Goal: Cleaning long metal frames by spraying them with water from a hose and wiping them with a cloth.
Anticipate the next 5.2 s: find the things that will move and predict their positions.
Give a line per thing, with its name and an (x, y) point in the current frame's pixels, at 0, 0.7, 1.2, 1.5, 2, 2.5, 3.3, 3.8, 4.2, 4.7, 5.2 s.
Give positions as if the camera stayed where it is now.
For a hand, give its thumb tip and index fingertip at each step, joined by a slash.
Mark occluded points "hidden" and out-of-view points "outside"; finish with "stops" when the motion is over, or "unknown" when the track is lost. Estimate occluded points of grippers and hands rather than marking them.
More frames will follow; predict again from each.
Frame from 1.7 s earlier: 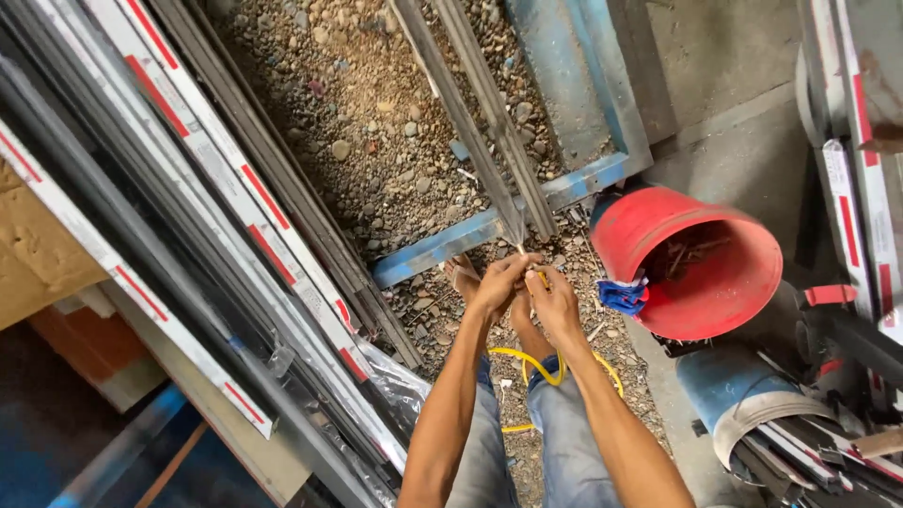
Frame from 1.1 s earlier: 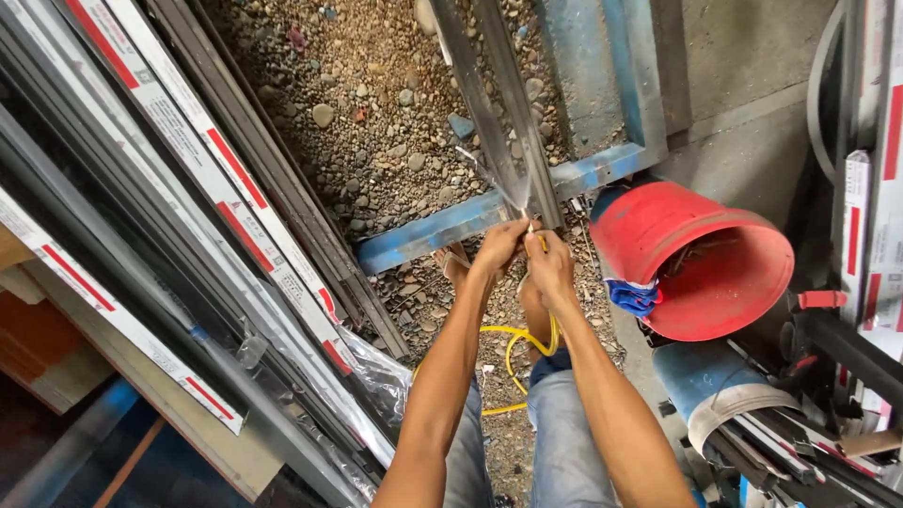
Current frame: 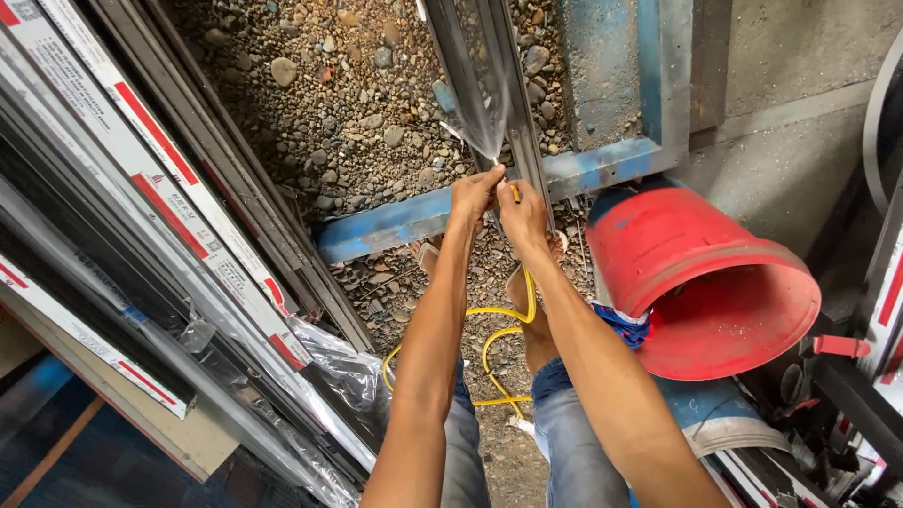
yellow hose with spray nozzle: (514, 192) (514, 198) (513, 202) (518, 205) (518, 207) (517, 207) (518, 210) (514, 211) (511, 211) (483, 141) (524, 256)
left hand: (502, 165)/(502, 174) (503, 167)/(511, 177) (509, 174)/(503, 186) (509, 172)/(516, 183) (508, 176)/(505, 190) (509, 173)/(509, 182) (513, 178)/(508, 185) (506, 181)/(500, 191) (501, 179)/(498, 193) (447, 209)/(467, 213) (485, 203)/(492, 210)
right hand: (500, 185)/(502, 190) (499, 192)/(502, 196) (497, 196)/(500, 200) (504, 199)/(503, 201) (508, 204)/(505, 207) (508, 202)/(504, 205) (513, 204)/(508, 206) (504, 208)/(501, 212) (502, 207)/(501, 209) (489, 145)/(482, 150) (519, 253)/(523, 258)

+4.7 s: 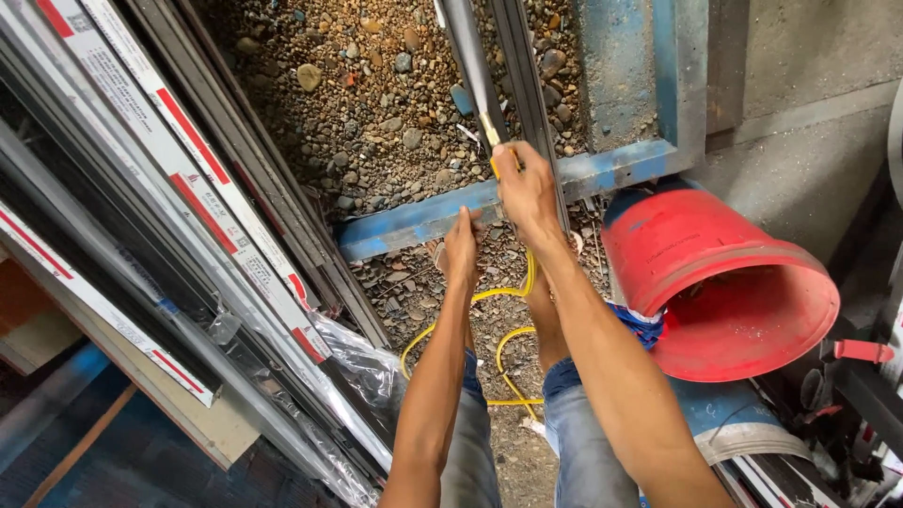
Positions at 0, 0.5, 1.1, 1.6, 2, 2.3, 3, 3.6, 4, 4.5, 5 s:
yellow hose with spray nozzle: (495, 147) (534, 257) (555, 277) (576, 306) (594, 297) (586, 312) (571, 288) (573, 284) (575, 282) (576, 282) (567, 287)
blue, red and white cloth: (642, 326) (642, 326) (642, 326) (642, 326) (651, 323) (506, 291) (517, 228) (547, 182) (550, 206) (548, 193) (530, 148)
left hand: (460, 211)/(480, 215) (497, 206)/(505, 212) (521, 240)/(522, 226) (539, 255)/(544, 249) (610, 330)/(611, 320) (465, 260)/(483, 263) (521, 216)/(497, 196) (544, 174)/(528, 159) (536, 221)/(552, 193) (549, 217)/(551, 202) (528, 167)/(531, 154)
right hand: (501, 150)/(495, 155) (529, 254)/(533, 259) (547, 277)/(549, 273) (568, 299)/(564, 294) (594, 295)/(590, 286) (594, 315)/(588, 310) (562, 284)/(560, 282) stops

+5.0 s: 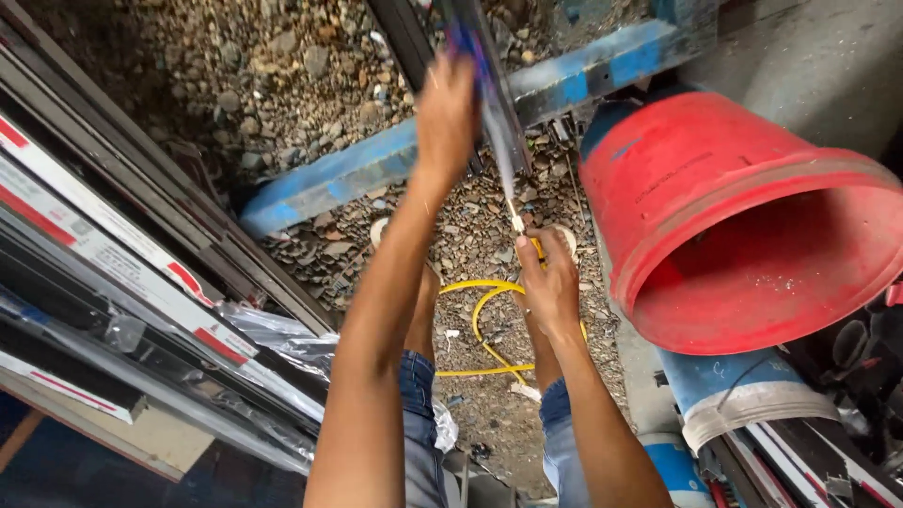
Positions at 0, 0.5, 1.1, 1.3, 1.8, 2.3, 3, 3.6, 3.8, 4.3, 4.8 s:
yellow hose with spray nozzle: (535, 246) (509, 255) (506, 244) (514, 245) (508, 230) (510, 223) (510, 192) outside outside outside outside
blue, red and white cloth: (466, 49) (428, 49) (458, 99) (470, 169) hidden hidden (192, 206) outside outside outside outside
left hand: (475, 84)/(476, 64) (410, 62)/(414, 45) (476, 114)/(454, 96) (489, 185)/(488, 154) (423, 49)/(427, 28) (412, 50)/(419, 37) (233, 204)/(226, 198) outside outside outside outside
right hand: (529, 236)/(529, 234) (496, 249)/(500, 242) (494, 241)/(496, 237) (503, 239)/(505, 234) (495, 225)/(502, 220) (506, 215)/(511, 211) (486, 184)/(501, 176) outside outside outside outside

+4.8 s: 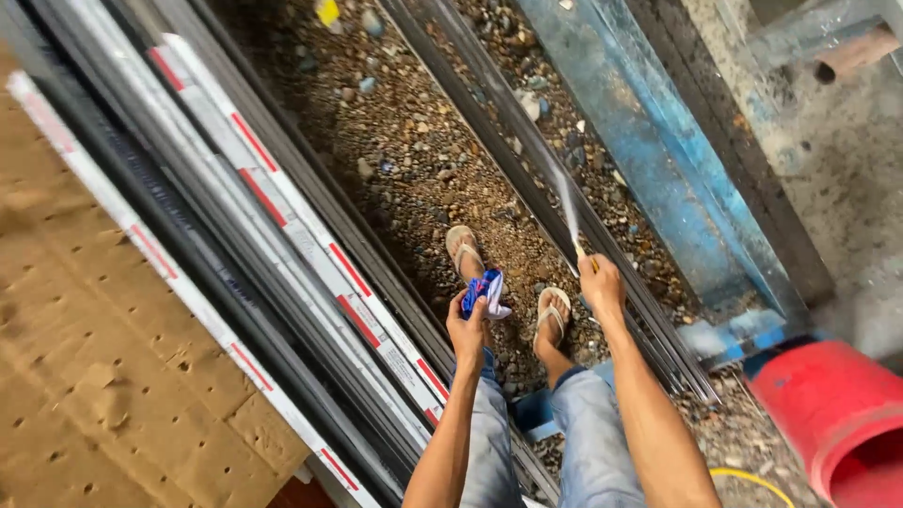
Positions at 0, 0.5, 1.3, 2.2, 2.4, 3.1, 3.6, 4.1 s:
yellow hose with spray nozzle: (588, 262) (542, 185) (487, 95) outside outside outside outside outside
blue, red and white cloth: (484, 294) (419, 274) (387, 227) (352, 128) (324, 110) (236, 74) (236, 71) (233, 48)
left hand: (484, 298)/(469, 290) (421, 277)/(409, 273) (383, 228)/(375, 227) (345, 126)/(348, 125) (310, 116)/(316, 112) (222, 74)/(235, 79) (222, 70)/(236, 75) (218, 50)/(232, 54)
right hand: (583, 258)/(583, 266) (529, 183)/(536, 190) (477, 89)/(484, 100) outside outside outside outside outside

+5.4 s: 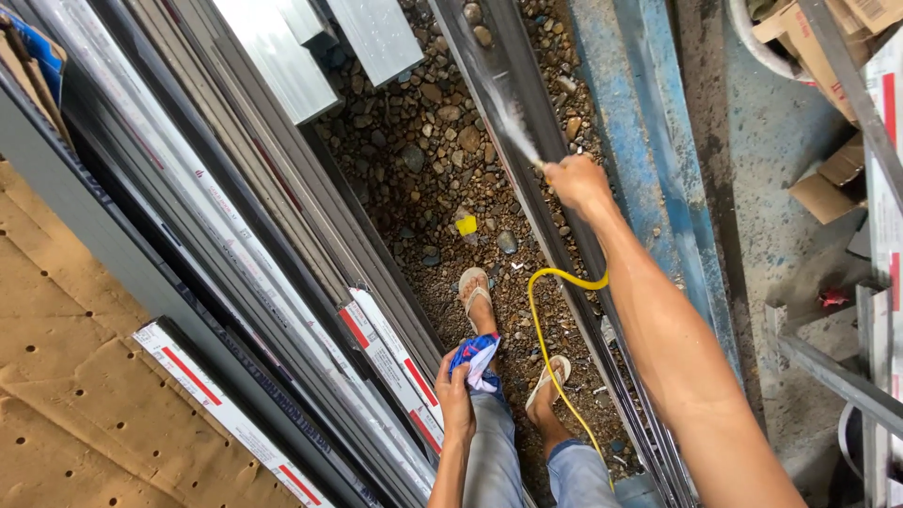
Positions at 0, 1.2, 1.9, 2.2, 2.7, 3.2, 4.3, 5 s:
yellow hose with spray nozzle: (547, 169) (568, 222) (622, 335) (651, 391) (669, 443) (660, 450) (679, 495) outside
blue, red and white cloth: (477, 361) (621, 420) outside outside outside outside outside outside
left hand: (467, 365)/(464, 349) (630, 422)/(621, 412) outside outside outside outside outside outside
right hand: (550, 171)/(551, 187) (567, 218)/(565, 222) (615, 331)/(608, 323) (642, 383)/(638, 370) (664, 435)/(658, 421) (651, 443)/(645, 428) (670, 485)/(662, 471) outside/(667, 506)

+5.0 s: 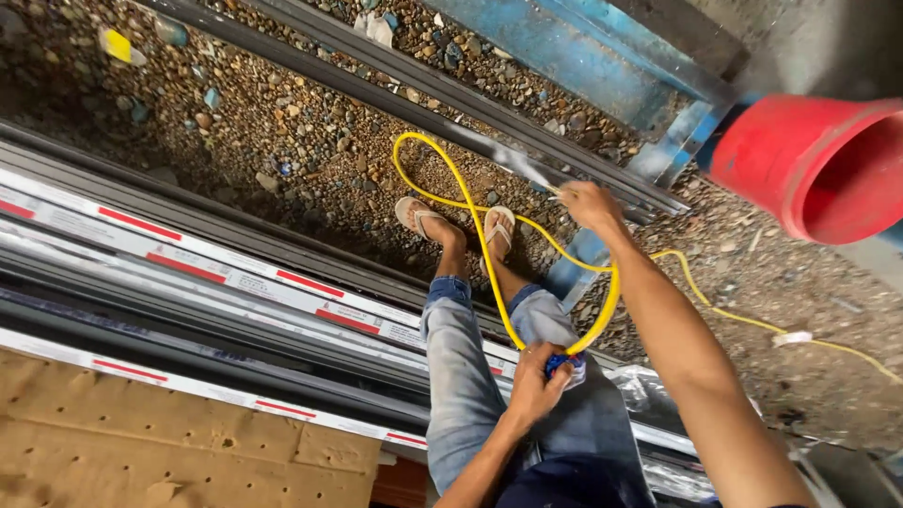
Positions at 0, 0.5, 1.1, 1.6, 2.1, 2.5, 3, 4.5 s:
yellow hose with spray nozzle: (564, 193) (496, 159) (323, 88) (146, 5) (157, 13) (184, 29) (161, 35) outside
blue, red and white cloth: (564, 367) (542, 349) (419, 289) (280, 189) (158, 95) (186, 46) outside outside
left hand: (567, 367)/(565, 358) (542, 348)/(537, 345) (418, 287)/(416, 294) (267, 186)/(271, 184) (142, 76)/(149, 79) (194, 29)/(181, 43) (145, 34)/(147, 28) outside
right hand: (562, 191)/(560, 189) (494, 159)/(490, 158) (330, 93)/(337, 89) (135, 14)/(142, 3) (147, 18)/(155, 7) (172, 28)/(178, 21) (150, 37)/(162, 28) outside

